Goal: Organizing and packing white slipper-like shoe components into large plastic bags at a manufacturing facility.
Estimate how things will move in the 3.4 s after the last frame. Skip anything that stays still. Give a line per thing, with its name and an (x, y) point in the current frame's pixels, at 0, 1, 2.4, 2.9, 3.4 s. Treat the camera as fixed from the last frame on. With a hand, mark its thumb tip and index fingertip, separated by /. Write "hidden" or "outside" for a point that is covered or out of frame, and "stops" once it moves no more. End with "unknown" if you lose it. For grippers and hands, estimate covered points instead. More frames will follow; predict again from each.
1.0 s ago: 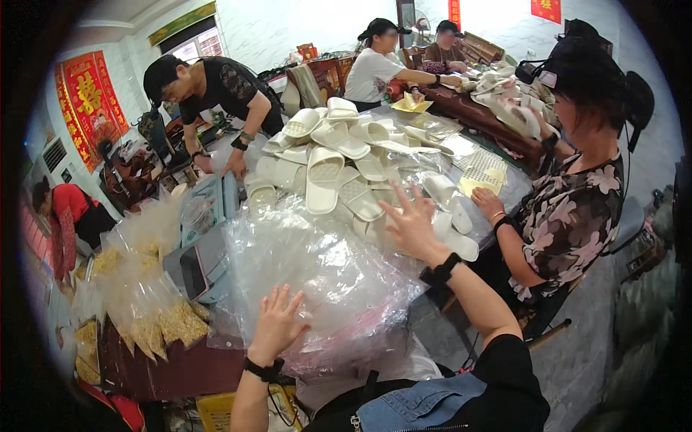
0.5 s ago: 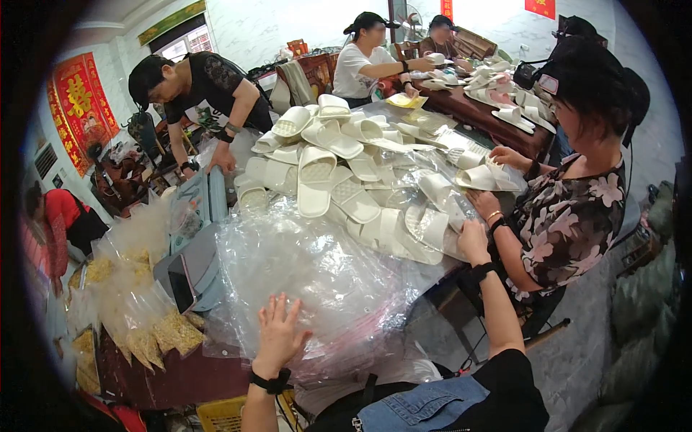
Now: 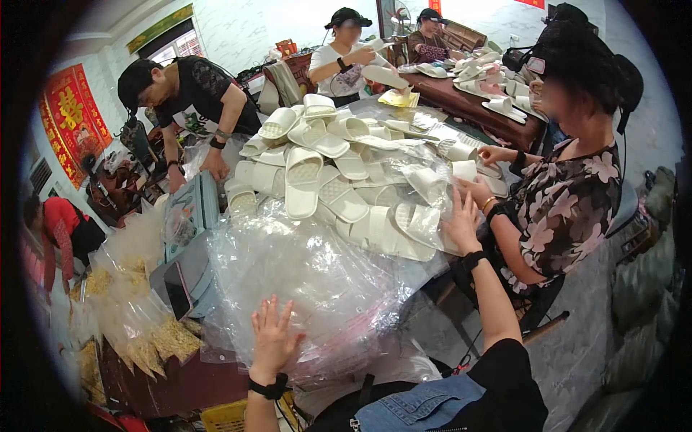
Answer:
clear plastic bag with a pair of white slippers: (428, 210) (429, 208) (356, 249) (282, 283) (292, 285)
left hand: (303, 334)/(290, 304) (305, 334)/(295, 309) (317, 343)/(294, 311) (282, 344)/(269, 308) (310, 342)/(262, 312)
right hand: (445, 225)/(457, 190) (438, 222)/(453, 192) (387, 234)/(394, 210) (351, 262)/(336, 247) (334, 341)/(309, 307)

